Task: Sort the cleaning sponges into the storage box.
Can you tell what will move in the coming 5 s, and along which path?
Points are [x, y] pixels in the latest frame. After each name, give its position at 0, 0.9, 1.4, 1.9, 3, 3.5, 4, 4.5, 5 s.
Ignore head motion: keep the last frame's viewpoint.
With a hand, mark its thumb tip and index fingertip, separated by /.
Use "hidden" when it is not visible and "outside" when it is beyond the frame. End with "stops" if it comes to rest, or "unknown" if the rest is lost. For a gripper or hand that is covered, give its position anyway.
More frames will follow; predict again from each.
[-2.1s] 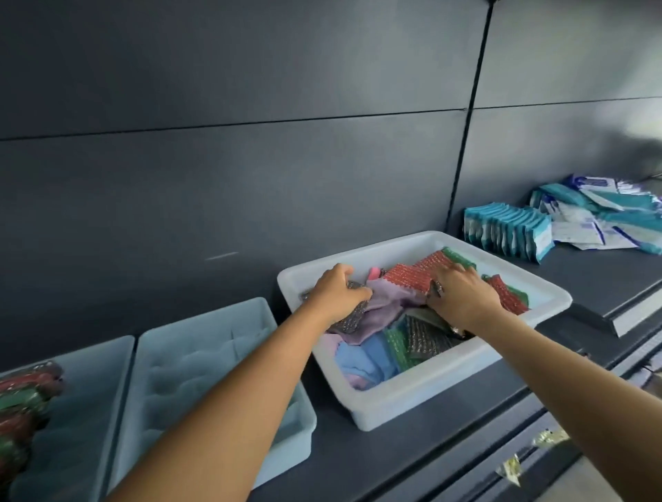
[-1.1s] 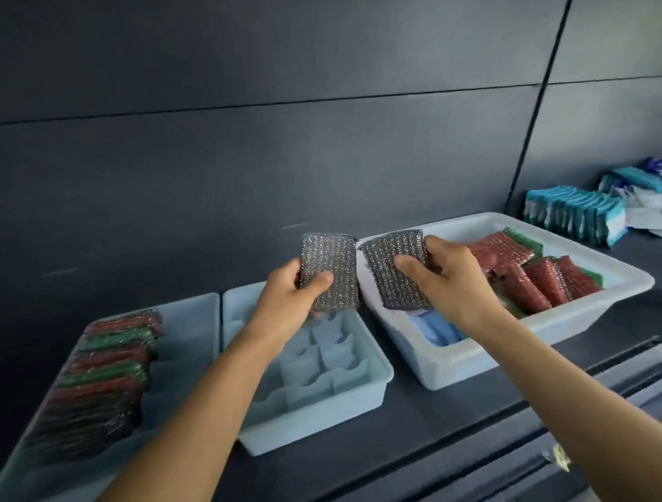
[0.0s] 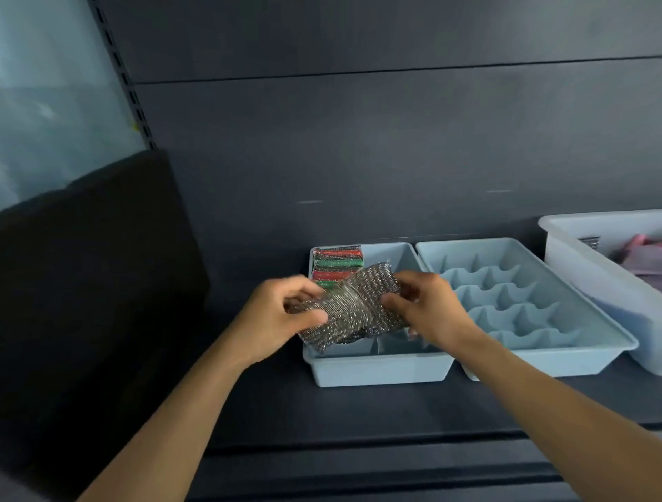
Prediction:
gray scouring sponge: [329, 319] [338, 336] [344, 340] stops
gray scouring sponge: [374, 298] [338, 346] [345, 349] stops
gray scouring sponge: hidden hidden hidden hidden outside [655, 257] [555, 253] [305, 257] [285, 259]
red scouring sponge: outside outside outside outside outside outside [639, 238] [398, 288] [325, 347]
left hand: [326, 315]/[327, 296] [316, 306]/[331, 308] [354, 307]/[363, 292] [640, 266]/[650, 258] outside outside [574, 238]/[570, 236] [311, 247]/[308, 245] [277, 253]/[275, 246]
right hand: [384, 296]/[389, 299] [356, 341]/[359, 334] [391, 318]/[383, 303] outside outside outside outside [401, 271]/[410, 269] [319, 343]/[316, 332]

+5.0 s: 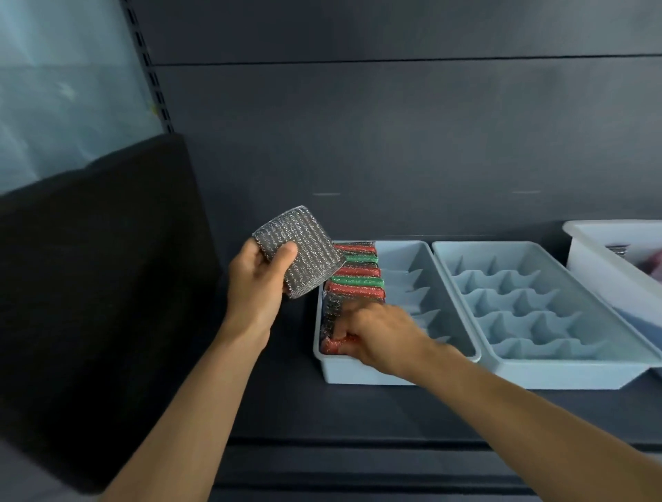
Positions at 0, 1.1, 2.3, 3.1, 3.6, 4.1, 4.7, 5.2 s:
gray scouring sponge: [299, 252] [399, 239] [411, 251] stops
red scouring sponge: [335, 343] [356, 355] stops
red scouring sponge: outside outside outside outside outside [425, 233] [400, 263] [398, 255]
red scouring sponge: outside outside outside outside outside [554, 207] [504, 224] [402, 246]
left hand: [292, 245]/[290, 238] [389, 270]/[365, 244] [648, 259]/[645, 244] outside outside [419, 230]/[424, 217] [395, 256]/[394, 244] [382, 247]/[385, 242]
right hand: [330, 339]/[328, 328] [410, 236]/[407, 226] outside outside outside [569, 210]/[579, 205] [516, 227]/[519, 218] [420, 242]/[420, 236]

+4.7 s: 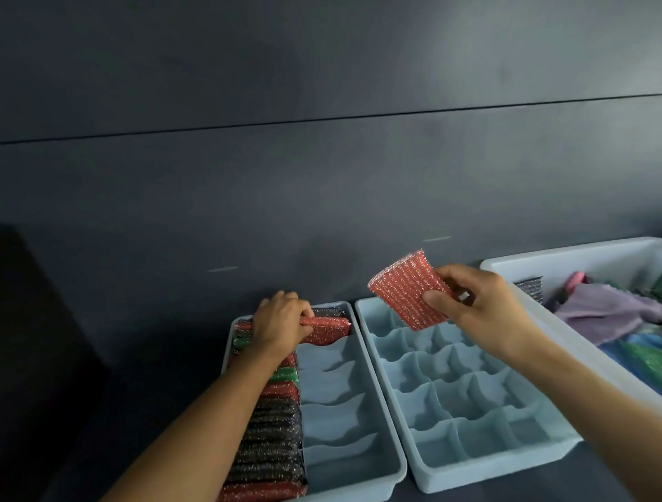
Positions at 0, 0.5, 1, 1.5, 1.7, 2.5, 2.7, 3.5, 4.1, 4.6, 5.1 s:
red scouring sponge: [324, 330] [319, 317] stops
red scouring sponge: [413, 290] [320, 315] [315, 326] [315, 328] [321, 325] stops
red scouring sponge: outside outside outside outside outside outside outside [518, 274] [255, 295] [253, 308] [324, 318]
gray scouring sponge: hidden hidden hidden hidden hidden outside outside [547, 237] [325, 324] [317, 347] [320, 353]
left hand: [315, 326]/[313, 311] [300, 317]/[303, 310] [293, 313]/[303, 307] [301, 311]/[304, 293] [341, 304]/[339, 284] outside outside [491, 274]/[494, 270] [238, 301]/[238, 293] [235, 317]/[236, 310] [295, 339]/[287, 302]
right hand: [425, 293]/[424, 285] [335, 312]/[333, 306] [331, 309]/[321, 304] [326, 328]/[315, 314] [374, 312]/[364, 296] outside outside [557, 247]/[558, 237] [337, 316]/[333, 309] [325, 338]/[317, 324] [334, 312]/[331, 303]

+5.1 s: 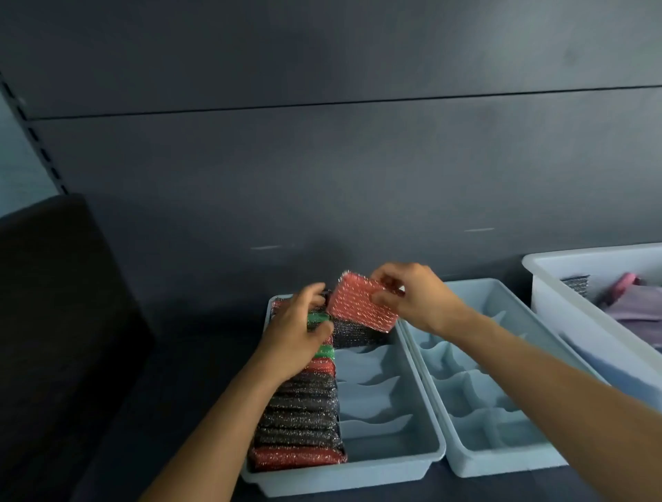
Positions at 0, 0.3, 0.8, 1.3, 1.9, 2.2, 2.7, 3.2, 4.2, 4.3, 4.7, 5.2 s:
red scouring sponge: [363, 301] [355, 328] stops
green scouring sponge: outside outside outside outside outside outside [519, 292] [290, 293] [305, 308] [305, 311] [367, 330] [358, 353]
red scouring sponge: outside outside outside outside outside outside [569, 280] [372, 308] [353, 334] stops
left hand: [334, 319]/[327, 283] [334, 335]/[327, 304] [367, 323]/[359, 291] [638, 305]/[639, 287] outside outside [526, 280]/[525, 260] [281, 281]/[261, 271] [297, 301]/[282, 287] [300, 305]/[286, 288] [343, 352]/[333, 309] [349, 359]/[336, 318]
right hand: [373, 296]/[370, 287] [369, 316]/[363, 309] [373, 316]/[365, 289] outside outside outside [593, 277]/[588, 269] [394, 305]/[397, 302] [370, 329]/[364, 324] [358, 320]/[363, 304] [374, 325]/[373, 311] [364, 347]/[355, 320]

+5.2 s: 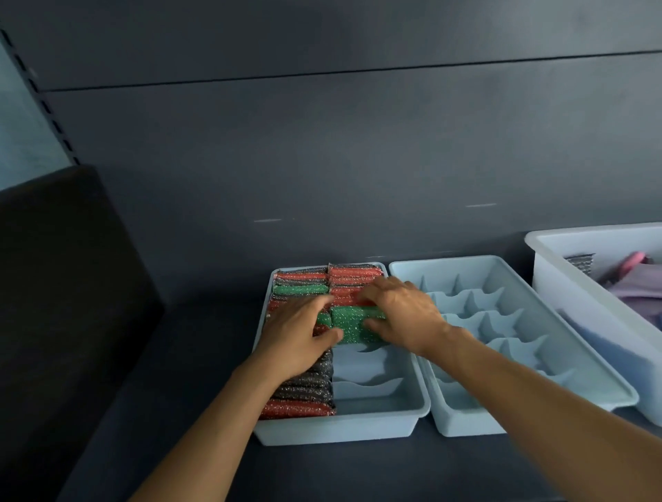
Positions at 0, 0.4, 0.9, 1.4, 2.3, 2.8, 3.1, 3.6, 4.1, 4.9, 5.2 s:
green scouring sponge: [357, 324] [366, 314] stops
gray scouring sponge: [579, 264] [579, 264] [591, 279] [581, 295] [589, 239] [353, 255] [290, 274] [317, 292] [361, 322] [375, 333] [375, 333]
green scouring sponge: outside outside outside outside outside [438, 259] [366, 317] [369, 322] stops
left hand: [345, 327]/[335, 289] [503, 282]/[501, 254] [607, 266]/[591, 246] [579, 290]/[568, 278] [596, 236]/[591, 235] [360, 250]/[357, 247] [296, 268]/[294, 263] [318, 302]/[320, 282] [356, 351]/[344, 294] [389, 321]/[376, 284] [565, 277]/[546, 265]
right hand: [361, 317]/[354, 292] [531, 282]/[522, 270] outside outside outside [442, 253]/[472, 261] [365, 307]/[360, 293] [349, 296]/[356, 250] [375, 311]/[369, 300] [391, 310]/[391, 287] [571, 278]/[564, 273]

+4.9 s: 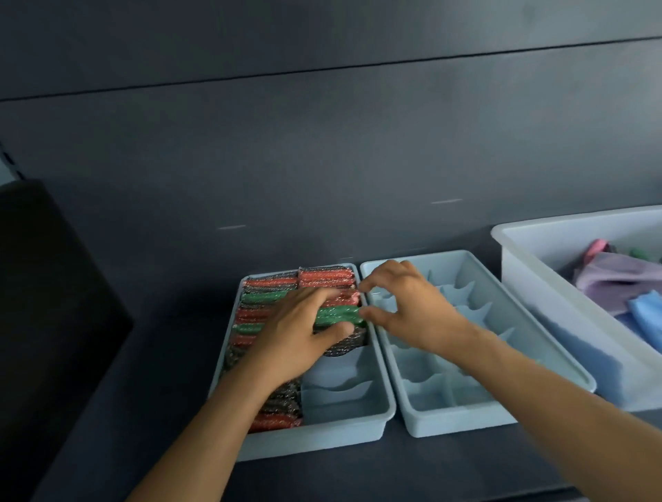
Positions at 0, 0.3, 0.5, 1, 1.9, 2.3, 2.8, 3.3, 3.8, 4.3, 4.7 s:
green scouring sponge: [641, 254] [641, 254] [644, 256] [651, 264] [585, 210] [404, 243] [341, 353] [329, 352] stops
gray scouring sponge: outside outside outside outside outside [497, 231] [398, 250] [349, 345] [334, 365] [298, 371] [298, 371]
gray scouring sponge: hidden hidden hidden hidden hidden [638, 264] [638, 264] [638, 264] [638, 264] [648, 262] [657, 261]
left hand: [354, 322]/[342, 285] [522, 270]/[507, 258] [659, 274]/[643, 259] outside/[660, 261] [594, 206]/[595, 205] [399, 242]/[396, 222] [340, 349]/[345, 324] [310, 351]/[325, 325] [311, 335]/[320, 313] [570, 273]/[573, 254] [643, 267]/[657, 246]
right hand: [358, 311]/[358, 288] [532, 269]/[524, 264] outside outside outside [527, 237]/[529, 230] [415, 258]/[416, 253] [357, 351]/[357, 336] [334, 362]/[328, 332] [597, 270]/[594, 274] outside

